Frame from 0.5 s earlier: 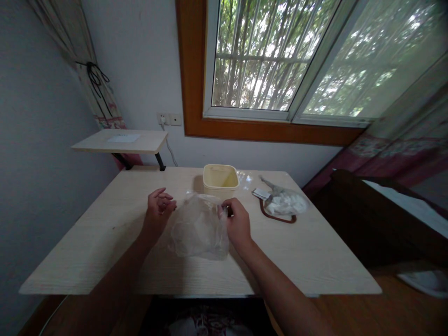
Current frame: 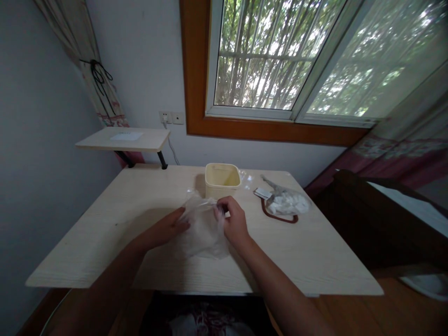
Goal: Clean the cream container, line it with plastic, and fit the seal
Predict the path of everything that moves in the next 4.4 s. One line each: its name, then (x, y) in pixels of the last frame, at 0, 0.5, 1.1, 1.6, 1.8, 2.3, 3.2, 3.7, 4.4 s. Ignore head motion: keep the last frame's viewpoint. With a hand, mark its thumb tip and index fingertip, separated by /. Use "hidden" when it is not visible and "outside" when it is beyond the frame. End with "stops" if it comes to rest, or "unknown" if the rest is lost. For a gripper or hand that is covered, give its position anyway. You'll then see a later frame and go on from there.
clear plastic bag: (203, 229) (194, 230) (233, 156) (215, 165) (213, 166) (203, 160) (204, 172) (207, 170) (220, 166)
left hand: (190, 226)/(195, 216) (185, 194)/(200, 199) (194, 173)/(200, 169) (201, 179)/(188, 154) (203, 179)/(205, 167) (188, 165)/(189, 162) (186, 163)/(188, 158) (199, 168)/(199, 157) (211, 168)/(213, 150)
right hand: (216, 209)/(217, 208) (211, 224)/(225, 188) (256, 156)/(262, 143) (233, 162)/(234, 151) (233, 163)/(233, 149) (237, 168)/(240, 152) (226, 175)/(220, 170) (236, 174)/(221, 162) (238, 173)/(230, 171)

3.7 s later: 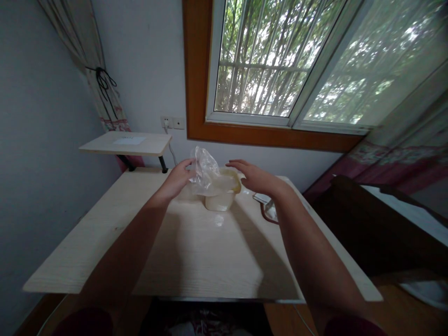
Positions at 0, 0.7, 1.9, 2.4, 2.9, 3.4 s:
clear plastic bag: (209, 175) (221, 171) (220, 170) (220, 177) (220, 181) (221, 183)
left hand: (201, 173)/(201, 162) (213, 173)/(214, 156) (203, 170)/(205, 148) (200, 186)/(204, 163) (203, 196)/(206, 166) (206, 176)/(208, 171)
right hand: (237, 179)/(223, 167) (239, 178)/(231, 175) (234, 183)/(238, 180) (244, 182)/(237, 181) (246, 190)/(241, 191) (249, 182)/(244, 188)

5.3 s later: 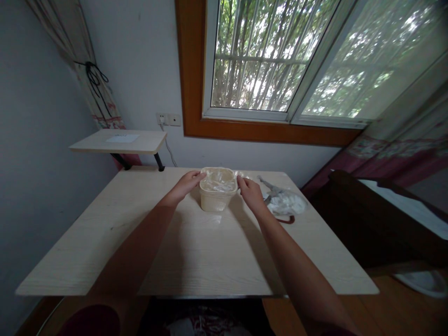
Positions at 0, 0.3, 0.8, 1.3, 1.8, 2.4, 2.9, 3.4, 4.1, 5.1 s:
clear plastic bag: (218, 182) (218, 182) (218, 183) (220, 185) (213, 188) (208, 189) (211, 189) (214, 188) (209, 188) (209, 190)
cream plastic container: (218, 190) (217, 190) (218, 191) (218, 192) (213, 190) (208, 190) (211, 192) (214, 190) (209, 190) (209, 192)
right hand: (238, 176)/(237, 187) (233, 179)/(235, 173) (235, 186)/(230, 187) (234, 187)/(229, 191) (232, 194)/(226, 188) (230, 202)/(225, 193) (215, 201)/(207, 190) (206, 201)/(205, 190) (217, 210)/(211, 202) (223, 197)/(226, 189)

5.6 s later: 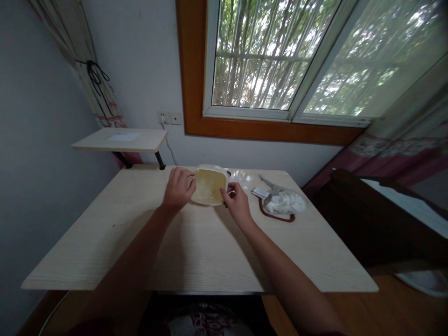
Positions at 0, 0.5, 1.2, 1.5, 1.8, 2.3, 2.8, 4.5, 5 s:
cream plastic container: (209, 187) (207, 191) (209, 190) (208, 187) (209, 187) (214, 190) (218, 190) (210, 186) (207, 189)
left hand: (196, 181)/(195, 177) (211, 195)/(213, 195) (212, 190)/(212, 190) (192, 180)/(187, 181) (193, 188)/(191, 190) (201, 194)/(199, 193) (204, 195)/(202, 194) (210, 197)/(211, 199) unknown
right hand: (223, 189)/(226, 187) (222, 193)/(223, 187) (224, 188)/(225, 185) (225, 188)/(226, 185) (226, 188)/(228, 182) (211, 188)/(207, 183) (214, 189)/(211, 187) (223, 200)/(222, 201) (222, 202)/(219, 202)

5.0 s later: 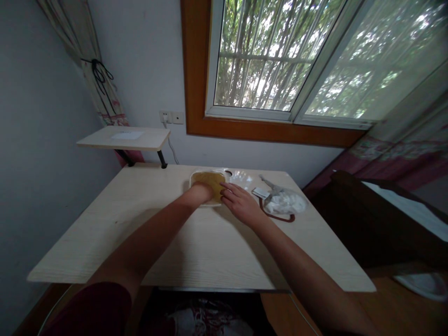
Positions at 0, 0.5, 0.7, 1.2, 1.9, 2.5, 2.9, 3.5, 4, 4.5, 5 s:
right hand: (223, 201)/(221, 200) (225, 199)/(222, 200) (225, 199)/(222, 200) (225, 203)/(221, 204) (225, 206)/(221, 207) (223, 207)/(220, 205) (213, 208)/(216, 198) (212, 201)/(220, 195) (208, 195)/(220, 193) (221, 206)/(223, 202) (223, 202)/(224, 201)

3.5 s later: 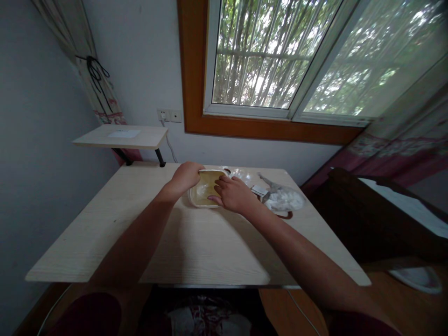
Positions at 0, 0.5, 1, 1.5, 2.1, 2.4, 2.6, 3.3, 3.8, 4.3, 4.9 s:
left hand: (196, 175)/(205, 174) (196, 178)/(205, 176) (199, 174)/(208, 161) (212, 206)/(212, 199) (198, 199)/(203, 197) (207, 206)/(210, 202) (204, 202)/(203, 205) (208, 213)/(209, 199) (206, 187)/(207, 185) unknown
right hand: (209, 199)/(218, 193) (206, 193)/(218, 191) (219, 204)/(221, 200) (221, 200)/(222, 199) (219, 201)/(221, 200) (218, 202)/(221, 201) (218, 203)/(220, 203) (217, 204)/(219, 202) (213, 206)/(215, 207) (214, 205)/(216, 205) (218, 203)/(219, 203)

